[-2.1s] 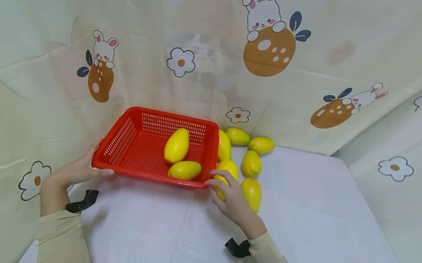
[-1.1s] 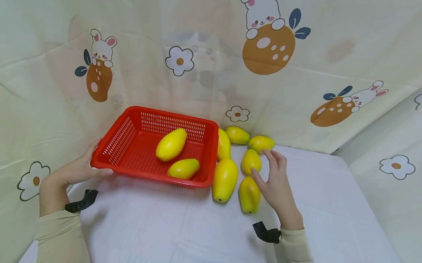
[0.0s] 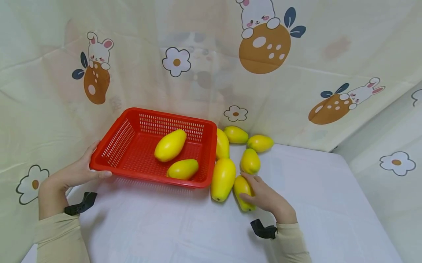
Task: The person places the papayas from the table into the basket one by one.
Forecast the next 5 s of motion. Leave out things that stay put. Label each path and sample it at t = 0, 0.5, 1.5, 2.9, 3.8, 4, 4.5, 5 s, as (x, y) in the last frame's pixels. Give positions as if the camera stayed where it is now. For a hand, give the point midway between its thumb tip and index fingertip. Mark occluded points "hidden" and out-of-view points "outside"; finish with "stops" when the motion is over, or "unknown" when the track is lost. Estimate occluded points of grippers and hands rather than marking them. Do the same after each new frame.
medium yellow papaya: (245, 194) (236, 193) (238, 195) (246, 193) (247, 184) (247, 182) (245, 174) (243, 169)
right hand: (246, 182) (234, 186) (238, 191) (244, 191) (246, 181) (246, 179) (245, 172) (244, 168)

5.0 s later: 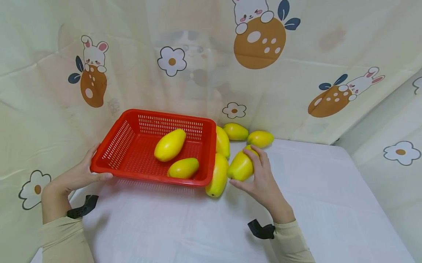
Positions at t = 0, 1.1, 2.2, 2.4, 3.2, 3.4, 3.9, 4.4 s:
medium yellow papaya: (242, 166) (231, 167) (212, 168) (212, 168) (198, 165) (195, 165) (188, 164) (188, 164)
right hand: (243, 165) (230, 169) (220, 170) (219, 170) (212, 174) (210, 176) (208, 180) (228, 165)

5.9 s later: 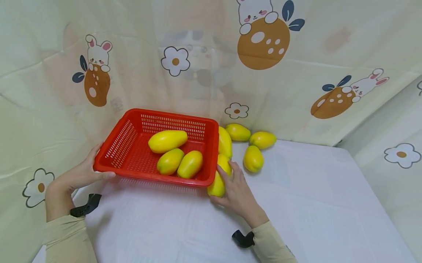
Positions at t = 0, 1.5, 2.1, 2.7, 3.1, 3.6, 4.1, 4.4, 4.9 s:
large yellow papaya: (220, 176) (232, 185) (241, 181) (244, 178) (245, 176) (248, 171) (251, 166) (254, 164) (253, 163)
right hand: (222, 179) (229, 185) (237, 179) (241, 173) (242, 171) (245, 165) (250, 161) stops

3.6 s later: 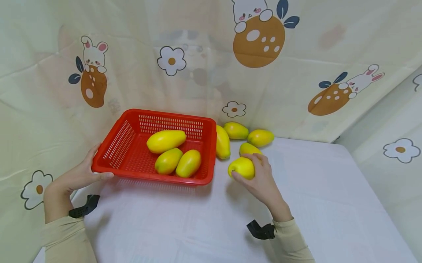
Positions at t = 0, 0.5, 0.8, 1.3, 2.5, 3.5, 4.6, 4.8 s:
large yellow papaya: (242, 168) (245, 163) (248, 161) (246, 160) (235, 165) (220, 168) (207, 169) (205, 166)
right hand: (243, 163) (247, 159) (250, 157) (248, 157) (239, 164) (226, 167) (213, 166) (210, 165)

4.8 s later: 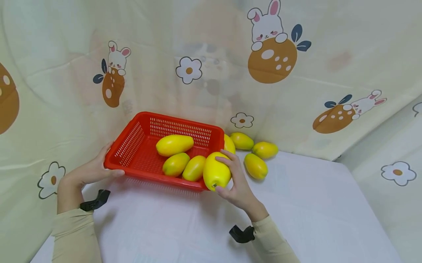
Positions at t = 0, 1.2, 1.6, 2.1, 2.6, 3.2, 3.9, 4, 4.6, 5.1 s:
large yellow papaya: (217, 171) (197, 164) (197, 156) (188, 147) (182, 150) (187, 152) stops
right hand: (220, 170) (198, 165) (196, 156) (191, 150) (190, 158) (190, 158) (224, 137) (233, 138) (254, 156) (251, 168)

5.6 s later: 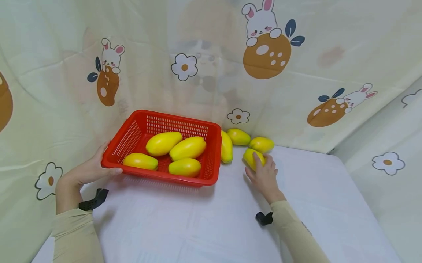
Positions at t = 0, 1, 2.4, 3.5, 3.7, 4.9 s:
small yellow papaya: (254, 160) (265, 167) (265, 176) stops
right hand: (256, 160) (266, 164) (265, 171) (265, 174) stops

